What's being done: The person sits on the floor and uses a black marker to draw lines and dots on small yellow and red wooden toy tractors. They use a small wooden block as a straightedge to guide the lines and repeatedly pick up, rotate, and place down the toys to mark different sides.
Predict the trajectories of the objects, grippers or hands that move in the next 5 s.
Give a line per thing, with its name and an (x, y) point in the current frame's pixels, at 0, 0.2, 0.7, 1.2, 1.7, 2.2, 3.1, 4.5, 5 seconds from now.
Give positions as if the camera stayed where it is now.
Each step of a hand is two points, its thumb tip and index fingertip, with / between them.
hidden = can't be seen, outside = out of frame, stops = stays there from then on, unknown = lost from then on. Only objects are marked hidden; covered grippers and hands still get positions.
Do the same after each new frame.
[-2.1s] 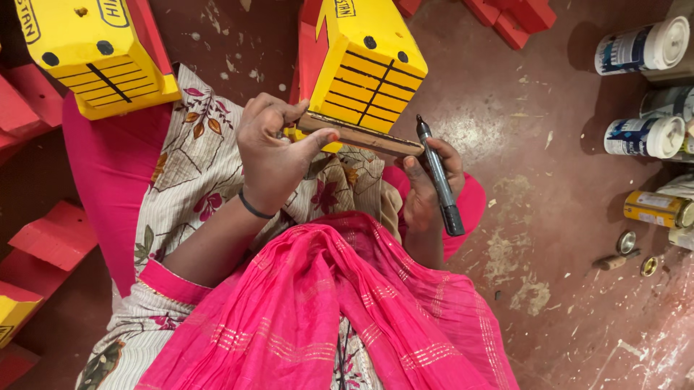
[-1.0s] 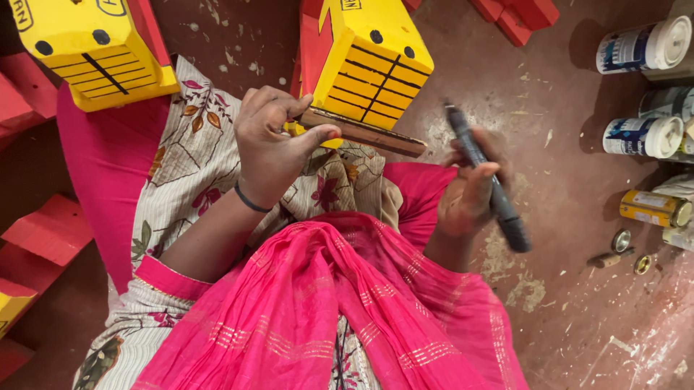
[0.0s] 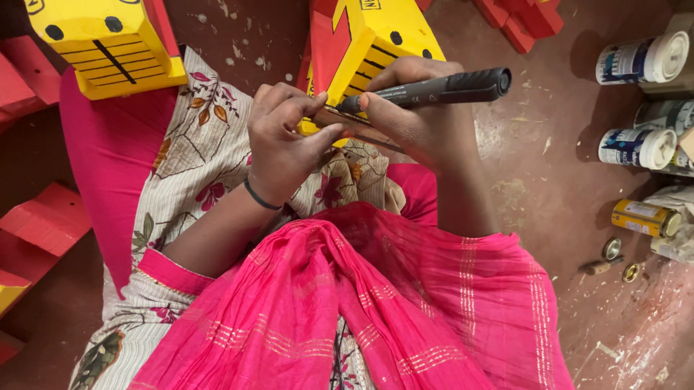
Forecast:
black permanent marker: (423, 94) (451, 112) (432, 130) (490, 136) (481, 137) (496, 168) (446, 202) (431, 167) (429, 210)
small wooden straightedge block: (360, 130) (369, 136) (362, 140) (376, 140) (377, 139) (378, 139) (349, 182) (303, 154) (303, 154)
yellow and red wooden toy tractor with grille lines: (367, 50) (367, 50) (367, 50) (367, 50) (367, 50) (367, 50) (367, 50) (375, 76) (405, 117)
left hand: (343, 129)/(321, 105) (354, 137)/(325, 115) (352, 144)/(327, 120) (360, 139)/(331, 117) (362, 139)/(331, 116) (360, 141)/(330, 119) (321, 204)/(317, 182) (381, 78)/outside (416, 165)/(406, 61)
right hand: (366, 100)/(377, 92) (391, 118)/(398, 110) (379, 128)/(387, 121) (431, 137)/(439, 130) (422, 137)/(431, 129) (486, 147)/(486, 125) (424, 184)/(449, 172) (407, 154)/(419, 144) (415, 200)/(427, 186)

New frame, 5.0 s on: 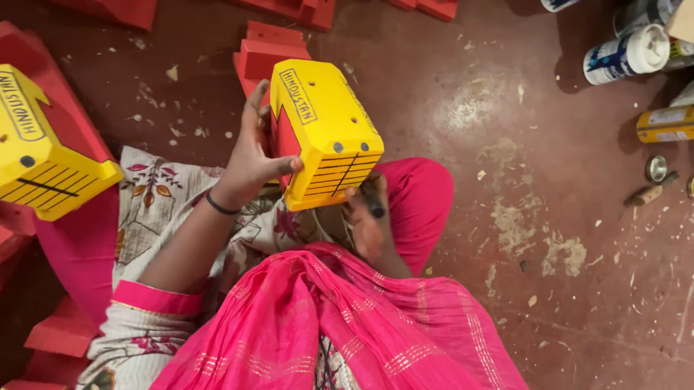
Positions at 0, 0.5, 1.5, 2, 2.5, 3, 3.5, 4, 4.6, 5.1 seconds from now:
black permanent marker: (372, 199) (392, 165) (536, 188) (500, 209) (611, 132) (472, 30) outside outside outside outside
yellow and red wooden toy tractor with grille lines: (311, 121) (334, 118) (498, 136) (455, 131) stops
left hand: (303, 164)/(266, 74) (329, 145)/(296, 89) (250, 156)/(237, 136) (324, 168)/(317, 153) (478, 324)/(465, 287) unknown
right hand: (352, 194)/(364, 177) (353, 161)/(406, 151) (503, 173)/(550, 173) (533, 181)/(566, 185) (604, 106)/(619, 105) (450, 7)/outside (318, 8)/outside outside outside outside

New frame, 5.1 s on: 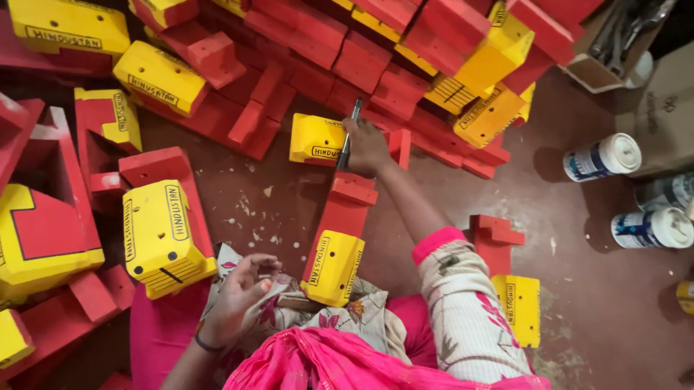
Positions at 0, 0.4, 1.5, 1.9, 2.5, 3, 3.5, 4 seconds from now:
black permanent marker: (349, 135) (384, 210) (416, 247) (417, 290) hidden hidden (434, 297) (468, 325)
yellow and red wooden toy tractor with plain front: (345, 143) (332, 239) (358, 246) (358, 254) (358, 250) (344, 257) stops
yellow and red wooden toy tractor: (339, 238) (339, 238) (339, 238) (339, 238) (332, 256) (322, 271) (307, 269) (307, 269)
left hand: (273, 283)/(277, 258) (316, 276)/(298, 226) (342, 304)/(355, 271) (332, 299)/(344, 270) (340, 302)/(324, 236) (371, 355)/(368, 326) (373, 360)/(344, 275) (383, 334)/(320, 262)
right hand: (336, 150)/(340, 120) (368, 248)/(375, 203) (427, 218)/(400, 215) (410, 255)/(377, 236) (397, 237)/(366, 223) (398, 248)/(372, 241) (428, 286)/(424, 275) (439, 300)/(449, 288)

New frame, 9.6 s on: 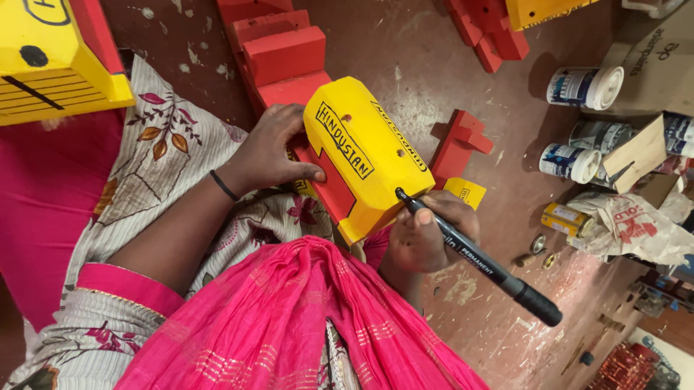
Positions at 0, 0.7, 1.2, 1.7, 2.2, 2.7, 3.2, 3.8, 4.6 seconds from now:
black permanent marker: (479, 258) (479, 259) (481, 256) (483, 251) (481, 249) (481, 249) (483, 249) (487, 248) (486, 245)

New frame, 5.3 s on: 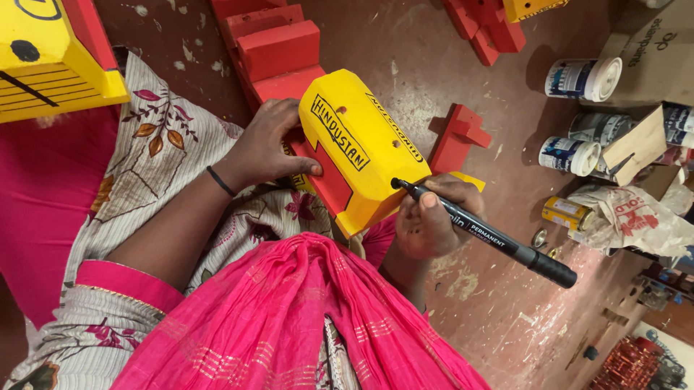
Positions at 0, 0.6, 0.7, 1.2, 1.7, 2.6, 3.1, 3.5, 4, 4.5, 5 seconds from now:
black permanent marker: (486, 233) (495, 222) (502, 226) (501, 227) (501, 232) (499, 229) (497, 237) (495, 235) (495, 235) (497, 230) (499, 230)
right hand: (433, 197)/(442, 186) (453, 186)/(457, 172) (451, 189)/(457, 178) (450, 187)/(452, 179) (454, 195)/(459, 186) (454, 189)/(458, 182) (450, 198)/(458, 190) (450, 194)/(458, 185) stops

